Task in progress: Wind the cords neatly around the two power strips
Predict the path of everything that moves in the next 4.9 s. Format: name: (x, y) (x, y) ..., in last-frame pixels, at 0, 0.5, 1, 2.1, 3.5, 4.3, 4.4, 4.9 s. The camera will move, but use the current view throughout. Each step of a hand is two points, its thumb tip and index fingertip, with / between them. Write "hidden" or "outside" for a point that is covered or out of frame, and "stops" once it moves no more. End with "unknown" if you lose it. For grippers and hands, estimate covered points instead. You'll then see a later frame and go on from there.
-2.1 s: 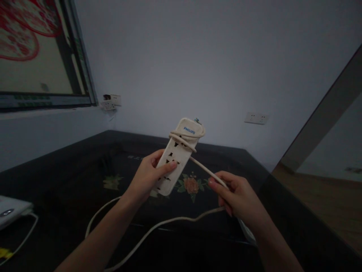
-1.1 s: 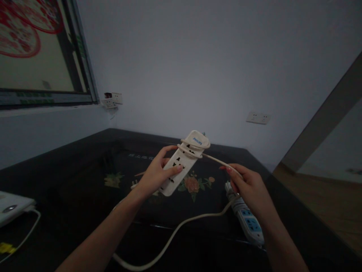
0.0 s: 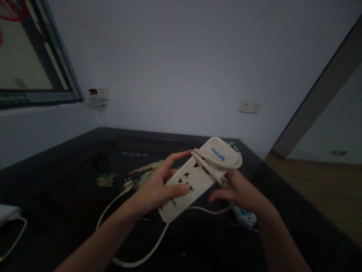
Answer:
white Philips power strip with cord: (198, 176) (200, 181) (201, 181) (200, 176) (171, 153) (177, 186) (178, 195) (186, 204)
left hand: (192, 189)/(187, 155) (190, 192)/(191, 157) (191, 194)/(194, 158) (194, 191)/(190, 152) (171, 159)/(166, 140) (168, 195)/(182, 177) (168, 200)/(183, 184) (176, 200)/(186, 198)
right hand: (201, 189)/(195, 163) (207, 182)/(201, 170) (210, 183)/(206, 171) (221, 182)/(202, 158) (210, 172)/(209, 179) (194, 186)/(196, 190) (191, 188)/(195, 191) (198, 198)/(204, 196)

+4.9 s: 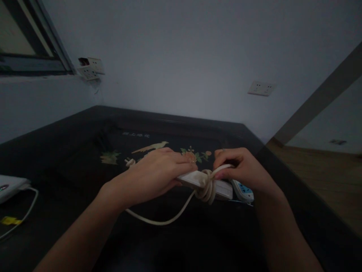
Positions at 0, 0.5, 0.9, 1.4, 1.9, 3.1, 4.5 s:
white Philips power strip with cord: (195, 182) (213, 188) (214, 170) (204, 161) (200, 167) (184, 174) (193, 154)
left hand: (184, 178)/(194, 177) (195, 184)/(209, 174) (205, 182)/(216, 142) (195, 172)/(208, 142) (189, 173)/(205, 151) (209, 187)/(213, 144) (182, 165)/(186, 157)
right hand: (208, 177)/(214, 175) (220, 163)/(216, 165) (224, 148)/(220, 151) (246, 136)/(223, 141) (206, 183)/(204, 142) (223, 197)/(209, 145) (223, 169)/(214, 138)

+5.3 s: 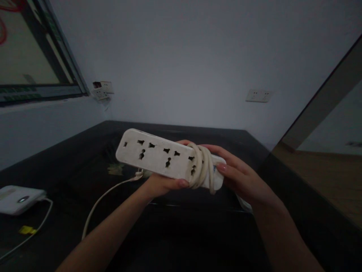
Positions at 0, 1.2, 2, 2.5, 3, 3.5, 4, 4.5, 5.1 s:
white Philips power strip with cord: (175, 161) (175, 159) (203, 139) (185, 164) (183, 205) (176, 200) (167, 223) (185, 149) (205, 137)
left hand: (188, 186)/(189, 146) (193, 184)/(199, 142) (185, 166)/(182, 171) (179, 184)/(179, 183) (190, 200)/(179, 189) (186, 193)/(176, 184) (179, 189)/(169, 182) unknown
right hand: (213, 166)/(200, 149) (204, 159)/(200, 164) (222, 142)/(219, 148) (202, 162)/(203, 163) (201, 191)/(196, 189) (198, 194)/(194, 186) (194, 198)/(190, 190) (215, 155)/(209, 158) (224, 144)/(223, 145)

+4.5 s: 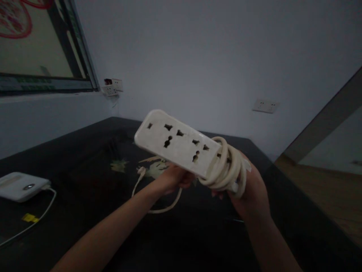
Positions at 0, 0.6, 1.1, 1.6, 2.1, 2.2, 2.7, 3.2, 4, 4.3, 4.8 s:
white Philips power strip with cord: (195, 153) (213, 143) (209, 145) (199, 163) (188, 206) (185, 213) (170, 214) (167, 192) (178, 164) (180, 158) (182, 156)
right hand: (224, 162)/(219, 164) (232, 151)/(230, 153) (227, 153)/(226, 153) (214, 163)/(215, 162) (207, 193)/(202, 191) (205, 197)/(199, 194) (200, 205)/(195, 194) (210, 180)/(196, 181) (213, 166)/(203, 172) (211, 164)/(202, 164) (215, 163)/(204, 159)

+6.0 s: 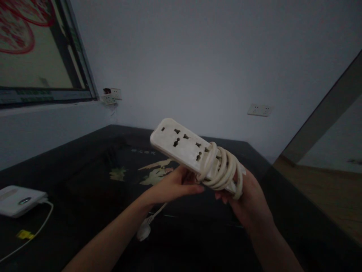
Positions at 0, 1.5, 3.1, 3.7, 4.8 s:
white Philips power strip with cord: (197, 156) (196, 171) (192, 158) (203, 151) (200, 162)
left hand: (205, 192)/(209, 163) (190, 188)/(187, 188) (194, 172)/(199, 178) (194, 167)/(191, 158) (200, 192)/(198, 176)
right hand: (224, 165)/(217, 166) (212, 170)/(212, 169) (213, 164)/(209, 162) (219, 159)/(217, 159) (216, 165)/(214, 163)

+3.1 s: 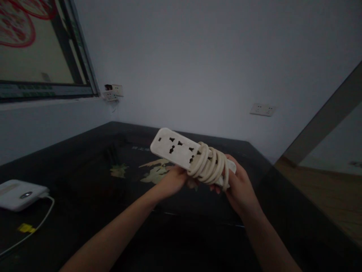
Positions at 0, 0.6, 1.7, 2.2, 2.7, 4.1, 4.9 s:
white Philips power strip with cord: (193, 156) (205, 150) (202, 161) (204, 154) (202, 152) (199, 151) (194, 154)
left hand: (195, 171)/(201, 177) (196, 166)/(193, 157) (202, 192)/(200, 175) (196, 167)/(193, 158) (190, 161)/(186, 149) (189, 161)/(184, 145) (193, 168)/(178, 155)
right hand: (215, 163)/(212, 161) (221, 159)/(220, 158) (218, 164)/(215, 162) (219, 162)/(217, 159) (217, 163)/(218, 158) (213, 164)/(215, 160) (210, 161)/(204, 160)

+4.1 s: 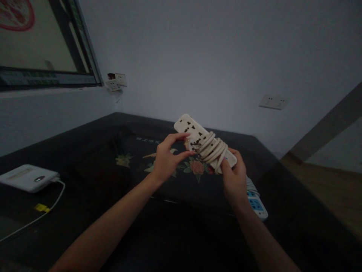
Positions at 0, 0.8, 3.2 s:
white Philips power strip with cord: (205, 142) (200, 145) (223, 138)
left hand: (195, 151)/(190, 136) (199, 158)/(183, 145) (204, 207)/(214, 173)
right hand: (220, 155)/(222, 151) (216, 153)/(209, 152) (234, 161)/(230, 157)

